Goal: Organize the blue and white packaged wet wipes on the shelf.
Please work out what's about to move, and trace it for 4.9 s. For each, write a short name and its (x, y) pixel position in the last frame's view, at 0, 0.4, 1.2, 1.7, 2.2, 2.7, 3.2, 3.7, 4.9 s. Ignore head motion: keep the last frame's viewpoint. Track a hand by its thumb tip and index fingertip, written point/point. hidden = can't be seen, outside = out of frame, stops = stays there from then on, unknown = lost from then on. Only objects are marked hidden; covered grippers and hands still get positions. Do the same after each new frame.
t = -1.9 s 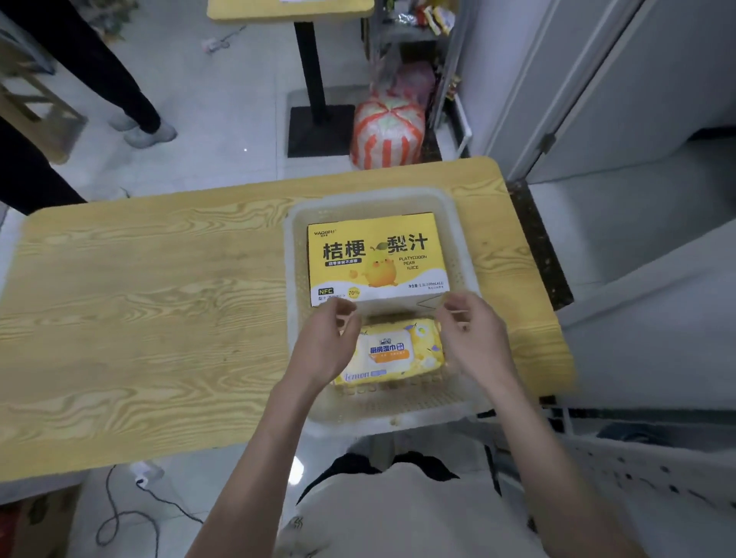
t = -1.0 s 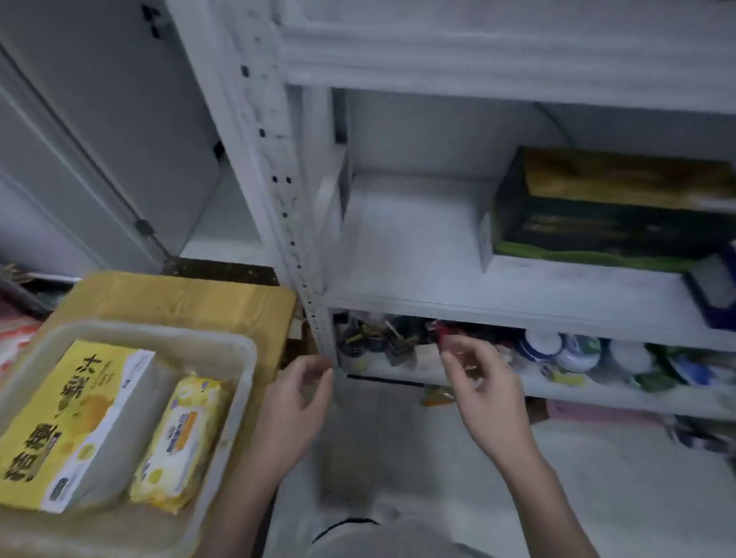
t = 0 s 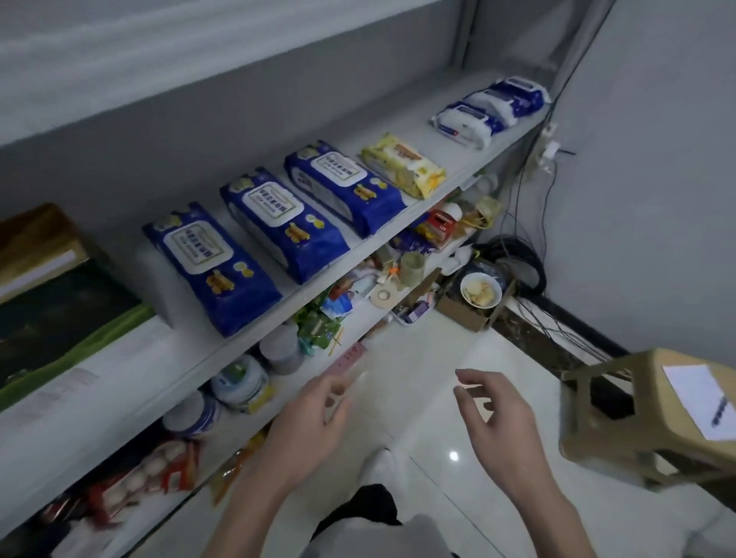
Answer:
blue and white wet wipes pack: (466, 124) (466, 124) (466, 124) (466, 124) (466, 124) (469, 121) (496, 100) (489, 96) (483, 99)
left hand: (349, 396)/(351, 387) (449, 284)/(446, 278) (546, 191)/(550, 185) (502, 160)/(497, 160) (506, 149)/(496, 151) (498, 143)/(489, 144) (498, 98)/(484, 96) (494, 96)/(479, 99) (498, 95)/(473, 100)
right hand: (458, 391)/(452, 378) (536, 296)/(532, 286) (590, 177)/(582, 173) (531, 134)/(524, 134) (472, 114)/(477, 120) (473, 110)/(464, 117) (522, 87)/(496, 98) (518, 86)/(493, 86) (510, 98)/(486, 97)

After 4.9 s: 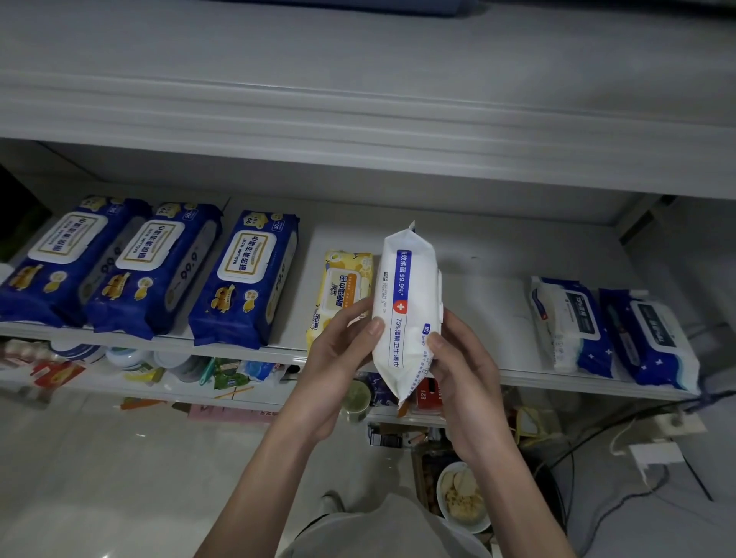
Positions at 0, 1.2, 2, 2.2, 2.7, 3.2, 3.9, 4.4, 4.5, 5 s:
blue and white wet wipes pack: (407, 311) (412, 310) (412, 313) (402, 305) (420, 319) (416, 319) (425, 318) (419, 313) stops
left hand: (382, 327)/(381, 301) (381, 327)/(375, 296) (381, 330)/(374, 298) (383, 329)/(357, 286) (397, 337)/(391, 305) (388, 327)/(390, 308) (394, 349)/(393, 299) (379, 313)/(390, 306) (385, 307)/(393, 294) (386, 305)/(400, 299)
right hand: (429, 343)/(430, 311) (439, 333)/(436, 302) (442, 334)/(439, 303) (429, 330)/(447, 295) (433, 331)/(436, 307) (450, 316)/(428, 304) (443, 344)/(439, 293) (453, 309)/(435, 295) (448, 309)/(427, 291) (452, 300)/(443, 290)

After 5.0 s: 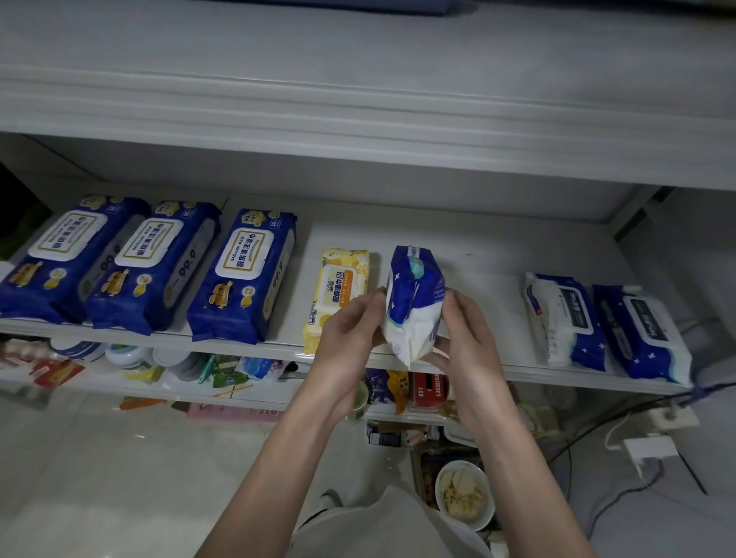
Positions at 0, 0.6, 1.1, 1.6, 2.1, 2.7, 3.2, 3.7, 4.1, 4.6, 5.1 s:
blue and white wet wipes pack: (413, 303) (462, 327) (491, 312) stops
blue and white wet wipes pack: (566, 320) (566, 320) (566, 320) (568, 308) (585, 315) (412, 320) (398, 303) (398, 300) (385, 303) (397, 296) (397, 299)
left hand: (380, 298)/(394, 293) (399, 356)/(403, 342) (401, 376)/(408, 368) (406, 374)/(413, 366) (414, 377)/(423, 369) (382, 324)/(384, 318) (364, 317)/(363, 291) (364, 315)/(364, 293) (369, 321)/(353, 285) (374, 312)/(372, 280) (371, 314)/(370, 286)
right hand: (445, 293)/(436, 283) (477, 346)/(481, 341) (505, 325)/(508, 324) (544, 311)/(567, 308) (557, 310)/(599, 324) (383, 362)/(426, 312) (431, 319)/(434, 291) (434, 316)/(436, 290) (396, 312)/(411, 280) (409, 318)/(412, 284) (407, 319)/(411, 283)

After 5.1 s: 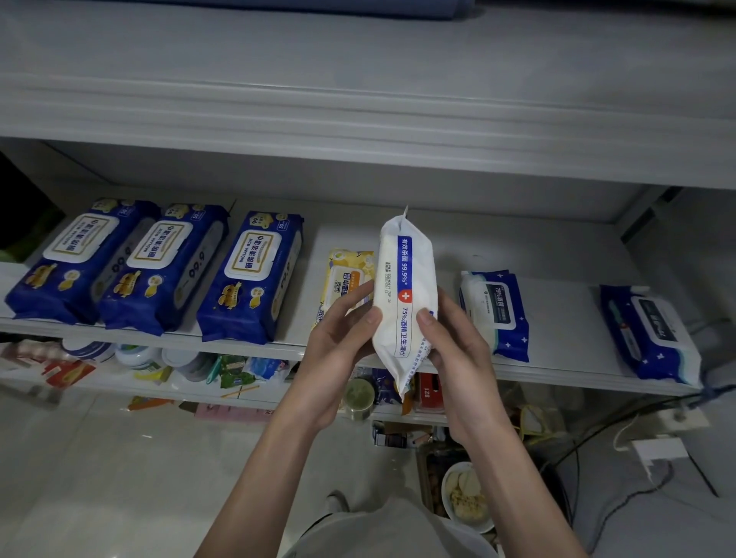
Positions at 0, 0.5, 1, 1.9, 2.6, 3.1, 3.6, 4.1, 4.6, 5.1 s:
blue and white wet wipes pack: (405, 299) (403, 308) (406, 300) (409, 310) (409, 307) (406, 301) (404, 297) (395, 322) (404, 304) (394, 316)
left hand: (380, 314)/(378, 287) (371, 323)/(366, 293) (373, 315)/(369, 288) (387, 314)/(384, 288) (372, 306)/(382, 285) (384, 336)/(374, 291) (374, 335)/(370, 291) (367, 303)/(372, 301) (375, 294)/(396, 292) (389, 333)/(362, 286)
right hand: (415, 319)/(418, 284) (426, 319)/(424, 295) (431, 310)/(429, 287) (423, 318)/(419, 296) (438, 302)/(419, 285) (431, 342)/(422, 278) (429, 337)/(425, 274) (427, 309)/(419, 306) (429, 291)/(410, 283) (423, 309)/(415, 311)

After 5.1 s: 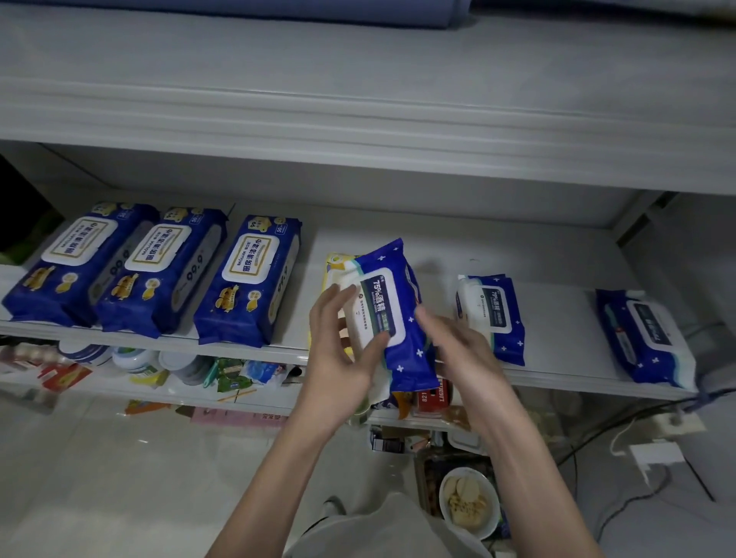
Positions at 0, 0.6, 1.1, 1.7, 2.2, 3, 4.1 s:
blue and white wet wipes pack: (389, 319) (546, 337) (572, 331) stops
blue and white wet wipes pack: (645, 337) (645, 337) (645, 337) (653, 328) (675, 315) (384, 307) (383, 294)
left hand: (384, 335)/(357, 289) (424, 380)/(432, 371) (445, 381)/(451, 373) (455, 382)/(460, 375) (442, 371)/(446, 363) (359, 311)/(365, 307) (349, 315)/(355, 296)
right hand: (417, 311)/(410, 314) (570, 349)/(568, 346) (591, 338)/(590, 338) (623, 320)/(639, 325) (648, 313)/(672, 321) (407, 317)/(413, 303) (410, 322)/(414, 292)

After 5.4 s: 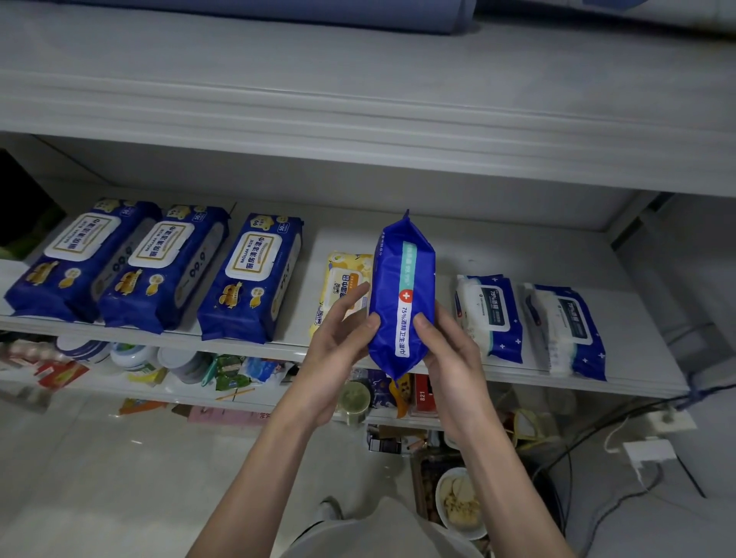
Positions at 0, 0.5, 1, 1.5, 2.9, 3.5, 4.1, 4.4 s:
blue and white wet wipes pack: (403, 296) (395, 309) (397, 301) (388, 297) (393, 289) (403, 298) (401, 287) (397, 287)
left hand: (381, 317)/(371, 283) (366, 325)/(364, 296) (367, 314)/(364, 287) (368, 316)/(353, 282) (370, 322)/(362, 290) (365, 295)/(374, 292) (375, 286)/(382, 279) (372, 284)/(379, 276)
right hand: (412, 323)/(415, 290) (424, 310)/(426, 298) (423, 315)/(421, 296) (400, 317)/(416, 284) (411, 333)/(403, 275) (427, 300)/(415, 296) (427, 279)/(408, 271) (420, 276)/(416, 262)

